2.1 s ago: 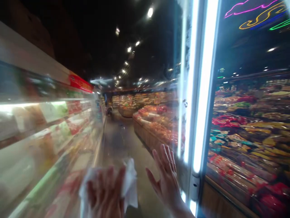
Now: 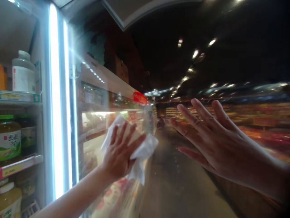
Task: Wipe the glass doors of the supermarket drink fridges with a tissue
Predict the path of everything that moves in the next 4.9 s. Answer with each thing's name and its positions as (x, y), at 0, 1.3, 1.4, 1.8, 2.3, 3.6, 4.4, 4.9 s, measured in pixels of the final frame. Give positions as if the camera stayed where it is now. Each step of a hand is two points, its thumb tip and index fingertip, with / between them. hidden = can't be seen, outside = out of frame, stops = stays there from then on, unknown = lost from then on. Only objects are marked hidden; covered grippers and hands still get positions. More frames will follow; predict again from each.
white tissue: (129, 147) (105, 175) (106, 154) (146, 177) (216, 171) (272, 182) (113, 197) (96, 181)
left hand: (134, 142)/(139, 124) (113, 162)/(109, 146) (117, 154)/(112, 137) (157, 176)/(154, 158) (234, 190)/(238, 162) (289, 204)/outside (120, 197)/(110, 181) (103, 186)/(97, 170)
right hand: (177, 144)/(168, 120) (152, 161)/(151, 138) (153, 161)/(152, 138) (191, 181)/(199, 159) (286, 217)/outside outside outside/(202, 203) (144, 207)/(157, 193)

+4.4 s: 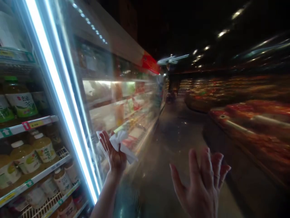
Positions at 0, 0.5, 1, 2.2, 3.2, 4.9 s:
white tissue: (116, 147) (102, 137) (106, 148) (255, 161) (225, 185) (118, 154)
left hand: (122, 147)/(113, 136) (109, 140)/(102, 129) (114, 150)/(107, 138) (264, 185)/outside (233, 188)/(255, 172) (126, 160)/(126, 148)
right hand: (173, 163)/(194, 152) (140, 154)/(152, 145) (140, 156)/(148, 148) outside (281, 193)/outside (152, 162)/(159, 153)

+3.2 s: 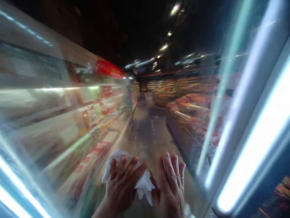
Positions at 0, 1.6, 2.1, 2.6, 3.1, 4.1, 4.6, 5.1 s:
white tissue: (128, 174) (57, 174) (97, 185) (151, 177) (132, 173) (83, 172) (64, 172) (103, 181)
left hand: (137, 173)/(143, 157) (70, 177)/(66, 164) (110, 178)/(104, 166) (168, 179)/(166, 164) (146, 178)/(142, 162) unknown
right hand: (154, 167)/(162, 154) (86, 172)/(81, 162) (124, 171)/(125, 161) (174, 177)/(179, 161) (156, 180)/(161, 167) (84, 180)/(82, 170) (86, 182)/(77, 174) (130, 177)/(131, 167)

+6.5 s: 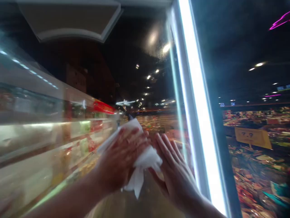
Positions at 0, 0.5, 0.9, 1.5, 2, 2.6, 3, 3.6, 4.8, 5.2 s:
white tissue: (131, 154) (92, 119) (36, 124) outside outside (34, 165) (88, 148) (135, 129) (44, 201) outside
left hand: (140, 162)/(151, 144) (103, 133)/(109, 114) (49, 137)/(56, 116) (10, 175)/(19, 154) (3, 155)/(11, 133) (52, 168)/(59, 146) (104, 158)/(111, 137) (147, 138)/(154, 118) (58, 200)/(52, 177) outside/(20, 200)
right hand: (151, 168)/(151, 147) (127, 147)/(130, 121) (98, 146)/(98, 120) (46, 171)/(41, 146) (29, 160)/(28, 132) (71, 177)/(69, 150) (133, 165)/(130, 139) (164, 162)/(160, 137) (96, 184)/(107, 164) (76, 208)/(88, 191)

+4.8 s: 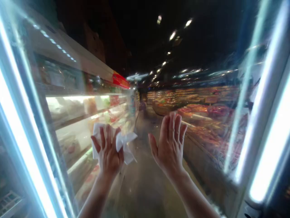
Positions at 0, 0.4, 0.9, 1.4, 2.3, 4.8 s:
white tissue: (113, 143) (92, 157) (91, 151) (122, 153) (182, 155) (111, 162)
left hand: (119, 144)/(116, 128) (101, 157)/(94, 143) (104, 157)/(94, 143) (131, 158)/(126, 143) (191, 160)/(189, 143) (129, 172)/(123, 157)
right hand: (149, 135)/(167, 118) (133, 149)/(147, 138) (135, 149)/(147, 136) (155, 153)/(170, 141) (220, 160)/(235, 143) (139, 167)/(145, 153)

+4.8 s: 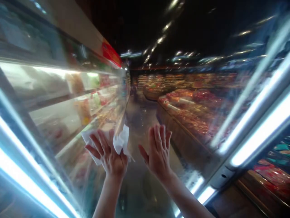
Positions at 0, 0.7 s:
white tissue: (107, 144) (201, 128)
left hand: (126, 152)/(119, 138) (208, 143)/(211, 126)
right hand: (139, 147)/(149, 133) (213, 141)/(221, 123)

